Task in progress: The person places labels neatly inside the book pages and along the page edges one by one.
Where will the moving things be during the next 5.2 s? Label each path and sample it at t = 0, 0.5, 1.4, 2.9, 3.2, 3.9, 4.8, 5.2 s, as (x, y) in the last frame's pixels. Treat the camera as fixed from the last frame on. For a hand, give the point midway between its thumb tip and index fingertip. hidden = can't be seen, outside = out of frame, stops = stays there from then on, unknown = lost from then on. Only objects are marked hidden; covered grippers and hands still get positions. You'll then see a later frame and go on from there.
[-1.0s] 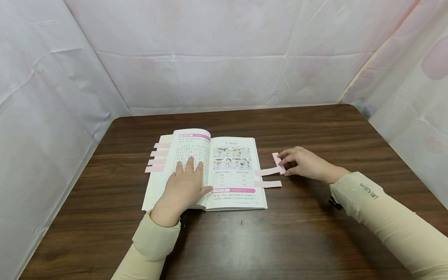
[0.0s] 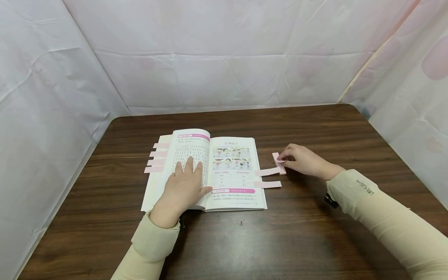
pink sticky label: (279, 161) (280, 155) (279, 147) (282, 144) (278, 150) (269, 156) (265, 163) (264, 163)
right hand: (280, 163) (277, 160) (275, 153) (276, 148) (278, 145) (262, 155) (257, 164) (256, 164)

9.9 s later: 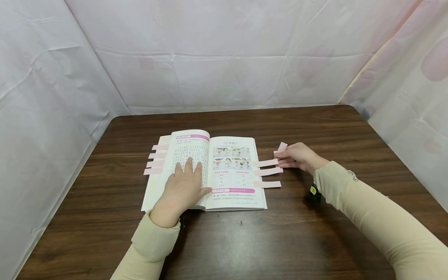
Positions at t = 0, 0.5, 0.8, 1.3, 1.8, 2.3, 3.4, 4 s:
left hand: (203, 178) (203, 178) (203, 177) (203, 178) (203, 178) (203, 178) (203, 177) (193, 168)
right hand: (276, 156) (275, 153) (275, 153) (275, 155) (276, 155) (277, 155) (277, 155) (275, 142)

